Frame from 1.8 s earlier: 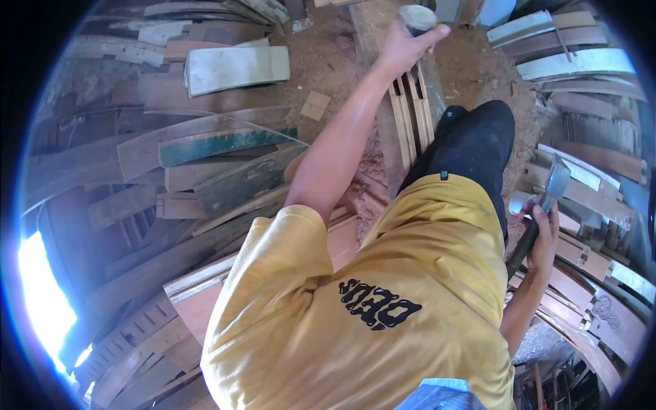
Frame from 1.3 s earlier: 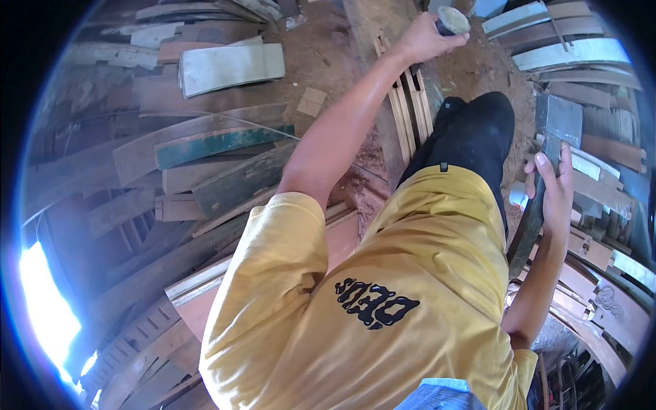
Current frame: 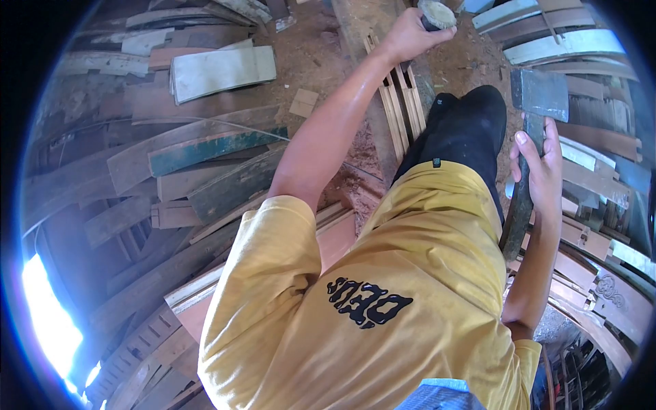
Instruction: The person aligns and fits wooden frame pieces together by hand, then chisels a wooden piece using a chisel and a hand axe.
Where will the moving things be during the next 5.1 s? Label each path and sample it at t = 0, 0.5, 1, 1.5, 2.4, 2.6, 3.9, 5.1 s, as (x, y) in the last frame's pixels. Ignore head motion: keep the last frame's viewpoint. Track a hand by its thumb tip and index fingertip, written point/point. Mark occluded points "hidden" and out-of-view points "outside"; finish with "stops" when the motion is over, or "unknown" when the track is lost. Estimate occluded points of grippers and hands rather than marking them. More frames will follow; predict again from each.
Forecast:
chisel with a frayed wooden handle: (436, 17) (437, 21) (433, 25) (421, 25) (409, 30) (404, 35) (413, 37) (410, 24)
hand axe with a dark handle: (533, 128) (530, 127) (528, 100) (482, 28) (460, 30) (447, 38) (487, 46) (556, 126)
left hand: (456, 34)/(449, 28) (457, 37)/(451, 29) (452, 42)/(448, 38) (436, 40)/(432, 29) (439, 40)/(433, 34) (440, 36)/(432, 32) (436, 48)/(427, 43) (437, 32)/(427, 35)
right hand: (520, 132)/(523, 111) (517, 131)/(521, 109) (507, 101)/(514, 84) (469, 37)/(480, 6) (470, 61)/(478, 40) (458, 50)/(468, 28) (461, 47)/(471, 21) (538, 126)/(539, 116)

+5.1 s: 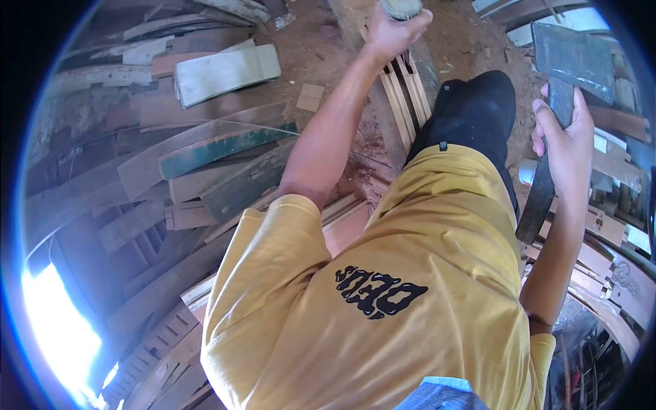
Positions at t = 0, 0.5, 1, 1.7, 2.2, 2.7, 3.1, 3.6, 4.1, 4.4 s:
chisel with a frayed wooden handle: (401, 9) (398, 15) (404, 11) (402, 22) (412, 27) (417, 19) (424, 19) (424, 21) (413, 28) (407, 34)
hand axe with a dark handle: (560, 100) (556, 95) (526, 68) (521, 62) (474, 38) (491, 48) (498, 50) (489, 47) (482, 59) (478, 65)
left hand: (429, 14)/(419, 18) (424, 19)/(415, 27) (426, 16)/(413, 9) (424, 26)/(413, 23) (436, 37)/(430, 30) (438, 29)/(439, 22) (441, 29)/(440, 22) (444, 30)/(438, 27) (437, 37)/(435, 26) (433, 47)/(432, 34)
right hand: (540, 101)/(541, 91) (533, 95)/(535, 85) (501, 74)/(504, 59) (494, 72)/(497, 54) (463, 52)/(471, 22) (478, 61)/(482, 35) (485, 60)/(490, 33) (481, 61)/(487, 34) (468, 75)/(476, 48) (463, 80)/(469, 54)

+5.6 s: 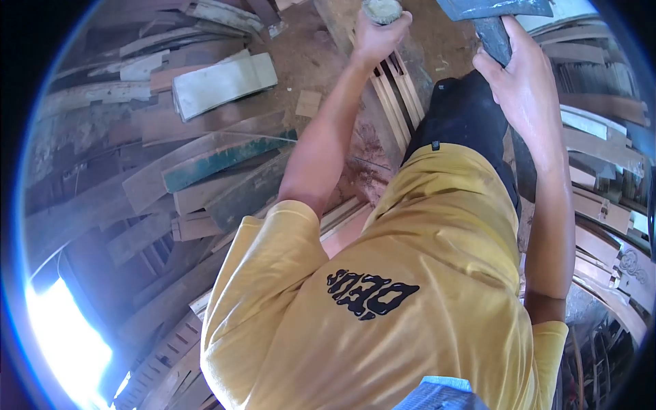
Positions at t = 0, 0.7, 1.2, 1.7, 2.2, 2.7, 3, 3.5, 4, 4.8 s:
chisel with a frayed wooden handle: (381, 11) (384, 29) (321, 6) (353, 2) (358, 3) (359, 4) (361, 6) (349, 12) (355, 30) (333, 9)
hand axe with a dark handle: (493, 38) (426, 34) (503, 52) (472, 37) (461, 22) (451, 17) outside (391, 3) (381, 22) (492, 32)
left hand: (408, 13)/(399, 17) (412, 28)/(408, 20) outside/(343, 9) outside/(361, 2) (375, 0)/outside (378, 2)/outside (378, 3)/outside (372, 7)/(367, 6) (381, 20)/(372, 10) (360, 3)/(352, 9)
right hand: (481, 54)/(485, 25) (436, 49)/(440, 24) (484, 63)/(489, 51) (456, 50)/(457, 38) (445, 35)/(446, 24) (434, 32)/(435, 20) (410, 12)/(413, 1) (393, 22)/outside (395, 35)/(398, 13) (471, 43)/(471, 29)

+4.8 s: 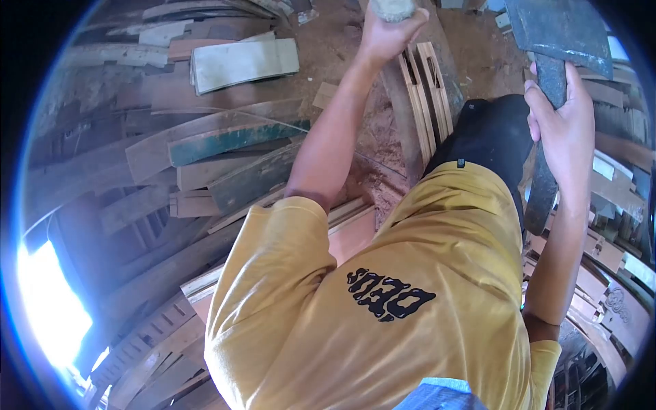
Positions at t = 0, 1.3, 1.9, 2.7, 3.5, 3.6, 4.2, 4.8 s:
chisel with a frayed wooden handle: (394, 9) (409, 28) (402, 43) (371, 16) (377, 36) (383, 34) (402, 36) (405, 55)
hand axe with a dark handle: (551, 79) (462, 37) (441, 48) (541, 86) (535, 89) (531, 86) (453, 48) (442, 51)
left hand: (422, 10)/(413, 14) (433, 32)/(427, 11) (431, 40)/(421, 20) (404, 26)/(400, 26) (406, 37)/(399, 47) (409, 39)/(402, 48) (428, 37)/(423, 32) (432, 50)/(425, 35)
right hand: (531, 84)/(532, 69) (454, 57)/(457, 29) (455, 62)/(455, 40) (525, 96)/(527, 80) (516, 98)/(519, 84) (512, 94)/(516, 79) (461, 65)/(461, 36) (463, 72)/(460, 48)

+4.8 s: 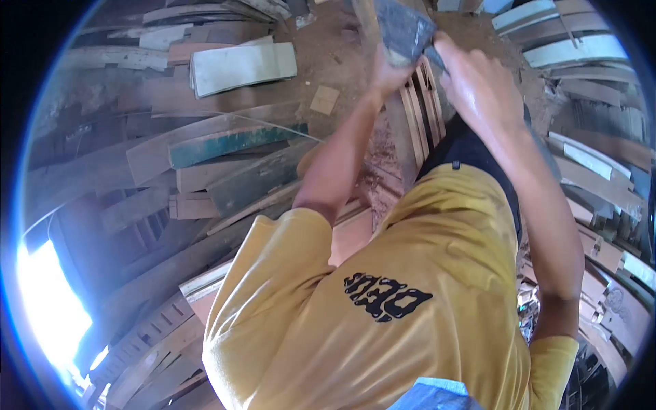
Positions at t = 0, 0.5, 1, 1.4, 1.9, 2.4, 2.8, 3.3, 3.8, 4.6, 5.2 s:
chisel with a frayed wooden handle: (397, 58) (412, 102) (366, 46) (374, 47) (389, 47) (398, 60) (385, 14) (344, 48) (363, 37) (377, 47) (360, 46)
hand axe with a dark handle: (430, 53) (520, 98) (526, 99) (520, 99) (449, 63) (434, 57) (458, 45) (510, 88) (502, 82) (481, 68) (485, 74)
left hand: (423, 53)/(416, 38) (434, 88)/(422, 93) (401, 47)/(394, 59) (409, 49)/(401, 59) (422, 58)/(408, 42) (426, 54)/(416, 36) (415, 35)/(407, 26) (390, 38)/(380, 48) (399, 37)/(392, 50) (411, 48)/(406, 50) (396, 45)/(392, 55)
right hand: (452, 74)/(448, 50) (507, 109)/(516, 82) (506, 106)/(510, 93) (499, 106)/(506, 86) (443, 83)/(445, 51) (453, 77)/(451, 56) (462, 66)/(463, 40) (495, 95)/(500, 68) (490, 92)/(493, 72) (467, 83)/(470, 58) (472, 91)/(475, 70)

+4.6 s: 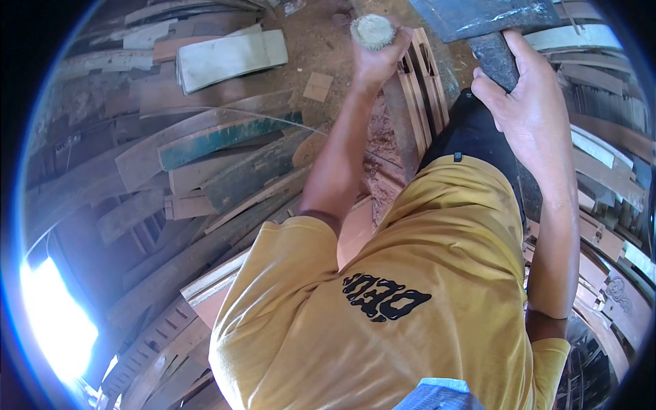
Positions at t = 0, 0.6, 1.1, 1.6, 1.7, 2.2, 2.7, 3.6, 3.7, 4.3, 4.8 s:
chisel with a frayed wooden handle: (373, 32) (354, 31) (360, 30) (366, 13) (362, 9) (355, 12) (405, 37) outside (373, 4) (390, 35) (367, 39)
hand axe with a dark handle: (495, 58) (499, 65) (496, 64) (484, 53) (477, 48) (475, 44) (460, 53) (514, 58) (515, 60) (458, 51) (504, 56)
left hand: (410, 32)/(405, 34) (394, 29)/(390, 40) (398, 29)/(392, 43) (394, 10)/(394, 17) outside/(389, 10) (380, 4)/(377, 13) (428, 46)/(415, 33) (407, 4)/(399, 6) (405, 9)/(397, 12) (422, 40)/(415, 22) (409, 27)/(400, 34)
right hand: (480, 75)/(483, 46) (484, 83)/(488, 59) (479, 77)/(484, 55) (470, 69)/(476, 48) (467, 62)/(471, 36) (464, 61)/(468, 29) (452, 71)/(453, 35) (504, 71)/(514, 46) (507, 76)/(517, 47) (460, 71)/(459, 40) (495, 67)/(503, 39)

